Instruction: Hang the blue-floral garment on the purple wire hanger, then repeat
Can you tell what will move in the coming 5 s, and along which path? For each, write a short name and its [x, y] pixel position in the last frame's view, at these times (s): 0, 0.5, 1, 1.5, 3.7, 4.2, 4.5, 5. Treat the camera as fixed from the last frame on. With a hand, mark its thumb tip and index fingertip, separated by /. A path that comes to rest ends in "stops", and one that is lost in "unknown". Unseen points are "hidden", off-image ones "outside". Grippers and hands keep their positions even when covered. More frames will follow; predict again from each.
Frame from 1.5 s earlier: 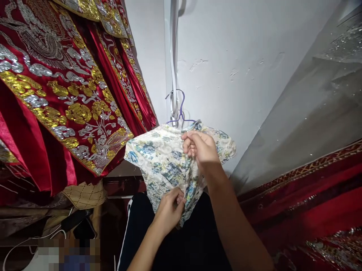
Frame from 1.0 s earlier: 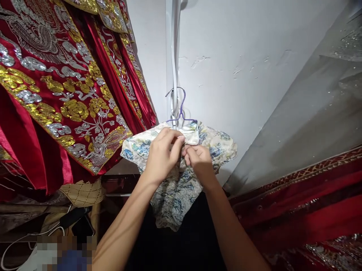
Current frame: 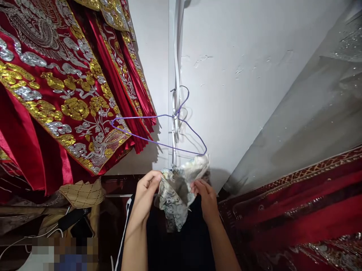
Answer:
blue-floral garment: [178, 190] [179, 207] [170, 193] [177, 184] [185, 199] [132, 229] [150, 182] [171, 173]
purple wire hanger: [167, 128] [167, 128] [167, 128] [193, 131] [152, 151] [135, 183] [158, 129] [172, 125]
left hand: [161, 176]/[165, 181] [171, 175]/[173, 175] [142, 193]/[145, 192] [132, 143]/[139, 132] [165, 138]/[165, 137] [166, 146]/[178, 160] unknown
right hand: [195, 182]/[190, 189] [178, 186]/[177, 185] [184, 148]/[185, 150] [202, 159]/[209, 166] [241, 223]/[209, 196] [170, 182]/[171, 153] [187, 143]/[188, 117] [193, 160]/[198, 138]

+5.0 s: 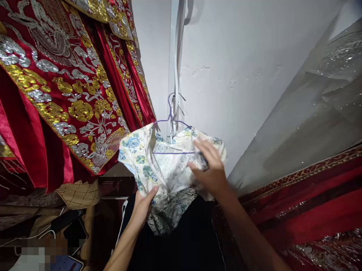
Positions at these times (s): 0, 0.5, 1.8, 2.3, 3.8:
blue-floral garment: [169, 175] [159, 170] [160, 163] [156, 161] [158, 167]
left hand: [157, 187]/[152, 178] [167, 198]/[161, 188] [166, 206]/[166, 203] [162, 203]/[161, 209] [164, 210]/[162, 219]
right hand: [189, 163]/[194, 142] [172, 193]/[171, 205] [164, 201]/[163, 213] [159, 200]/[158, 212] [183, 157]/[180, 166]

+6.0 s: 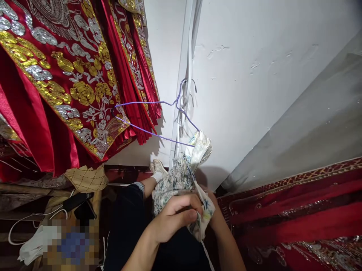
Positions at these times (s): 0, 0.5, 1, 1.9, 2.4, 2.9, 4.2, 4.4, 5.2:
blue-floral garment: [182, 184] [184, 203] [190, 200] [168, 169] [174, 173] [181, 166] [182, 148] [164, 197] [166, 159]
purple wire hanger: [167, 119] [167, 119] [167, 119] [167, 119] [188, 126] [183, 119] [168, 95] [137, 140] [201, 123]
left hand: [200, 212]/[200, 221] [198, 200]/[203, 184] unknown
right hand: [189, 194]/[192, 199] [205, 197]/[179, 198] [205, 193]/[206, 196] [200, 151]/[193, 151] [201, 159]/[192, 157] [225, 139]/[242, 116] [262, 110]/[217, 114] [215, 213]/[183, 192] [220, 154]/[228, 135]

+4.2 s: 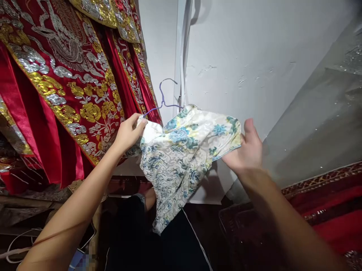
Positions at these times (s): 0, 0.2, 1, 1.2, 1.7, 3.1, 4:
blue-floral garment: [178, 158] [162, 208] [164, 168] [169, 158] [174, 174] [168, 170] [172, 169]
purple wire hanger: [164, 109] [137, 152] [196, 133] [194, 122] [184, 131] stops
left hand: [145, 122]/[143, 124] [145, 126]/[141, 141] unknown
right hand: [246, 122]/[209, 126] [206, 221]/[179, 202] [215, 163]/[222, 144] [213, 149]/[218, 141] [201, 180]/[202, 161] [181, 198]/[186, 210] [183, 133]/[179, 141]

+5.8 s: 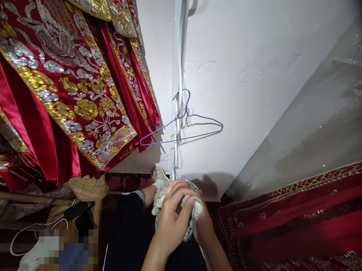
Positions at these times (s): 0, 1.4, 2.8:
blue-floral garment: [180, 207] [170, 180] [180, 176]
purple wire hanger: [184, 126] [184, 126] [191, 133]
left hand: [191, 196]/[197, 196] [130, 166]/[135, 169] [148, 134]/[155, 134]
right hand: [200, 190]/[176, 188] [195, 148]/[192, 149] [233, 160]/[246, 132]

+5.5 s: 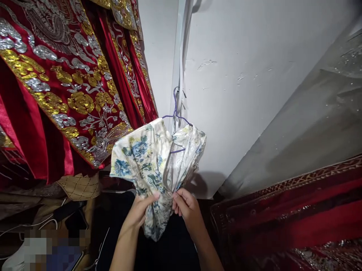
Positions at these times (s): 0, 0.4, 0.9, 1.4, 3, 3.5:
blue-floral garment: [158, 169] [157, 159] [157, 160] [161, 167] [174, 166] [175, 185]
right hand: [174, 193]/[176, 206] [164, 198]/[167, 215] [176, 122]/[172, 133] [169, 142]/[167, 153] [168, 201]/[169, 220] [198, 179]/[176, 184]

